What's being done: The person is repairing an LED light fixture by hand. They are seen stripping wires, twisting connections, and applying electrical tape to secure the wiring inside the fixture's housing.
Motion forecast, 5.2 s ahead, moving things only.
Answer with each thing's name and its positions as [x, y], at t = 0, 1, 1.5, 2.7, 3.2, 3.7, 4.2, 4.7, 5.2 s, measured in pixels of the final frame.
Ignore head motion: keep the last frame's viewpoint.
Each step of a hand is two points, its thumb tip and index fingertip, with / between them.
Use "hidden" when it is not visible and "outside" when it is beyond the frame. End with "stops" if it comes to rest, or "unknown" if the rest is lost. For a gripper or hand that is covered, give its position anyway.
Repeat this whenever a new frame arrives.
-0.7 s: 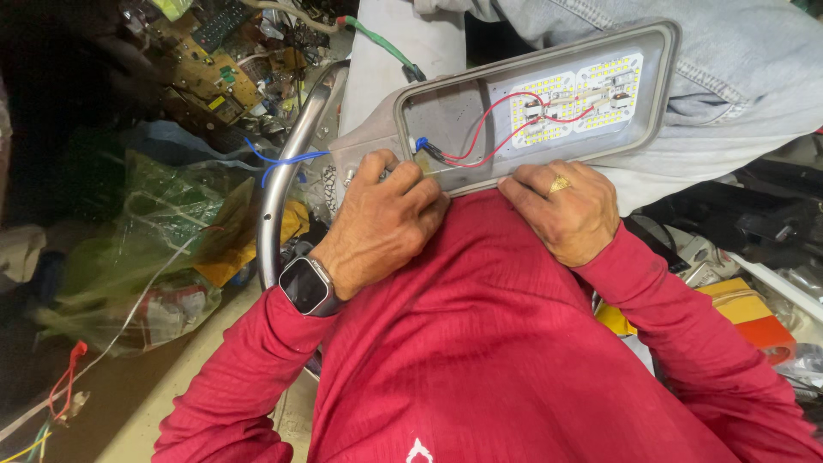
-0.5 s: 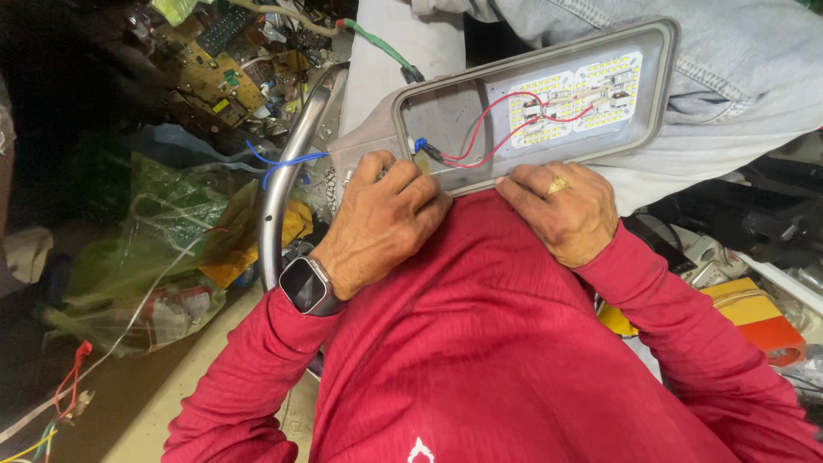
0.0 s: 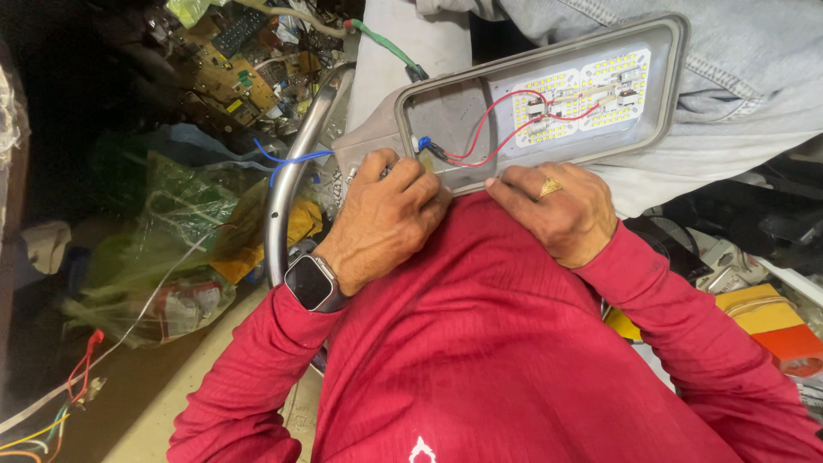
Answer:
grey LED street light fixture: [518, 113] [517, 116] [514, 123] [528, 129] [514, 117] [494, 121] [502, 118] stops
left hand: [435, 218]/[446, 196] [417, 197]/[412, 145] [414, 183]/[410, 134] [408, 168]/[414, 135] [409, 165]/[409, 129] [427, 170]/[419, 124] [435, 165]/[428, 119] [595, 94]/[607, 52] [643, 64]/[625, 61]
right hand: [515, 200]/[493, 184] [501, 204]/[476, 191] [494, 207]/[471, 193] [458, 202]/[468, 195] [600, 151]/[614, 142] [655, 109]/[688, 106] [670, 104]/[682, 114] [665, 77]/[684, 73] [667, 75]/[677, 72]

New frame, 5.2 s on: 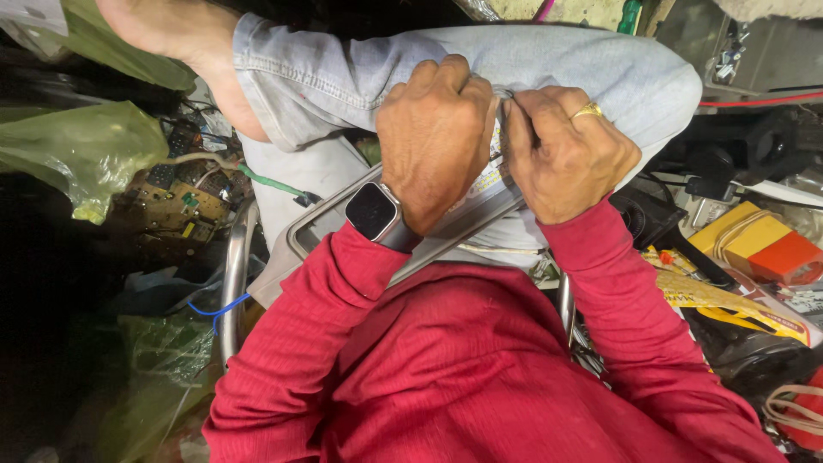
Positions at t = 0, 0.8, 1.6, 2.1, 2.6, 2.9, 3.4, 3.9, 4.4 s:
left hand: [490, 101]/[474, 104] [485, 103]/[479, 91] [484, 123]/[499, 89] [483, 128]/[498, 100] [486, 133]/[500, 101] [487, 135]/[507, 97] [484, 135]/[509, 95] [514, 152]/[519, 111] [507, 153]/[517, 116]
right hand: [516, 104]/[521, 101] [517, 103]/[522, 95] [511, 125]/[517, 97] [533, 151]/[552, 146] [531, 143]/[544, 144] [529, 148]/[535, 143] [543, 182]/[546, 169] [540, 196]/[530, 168] [533, 195]/[530, 174]

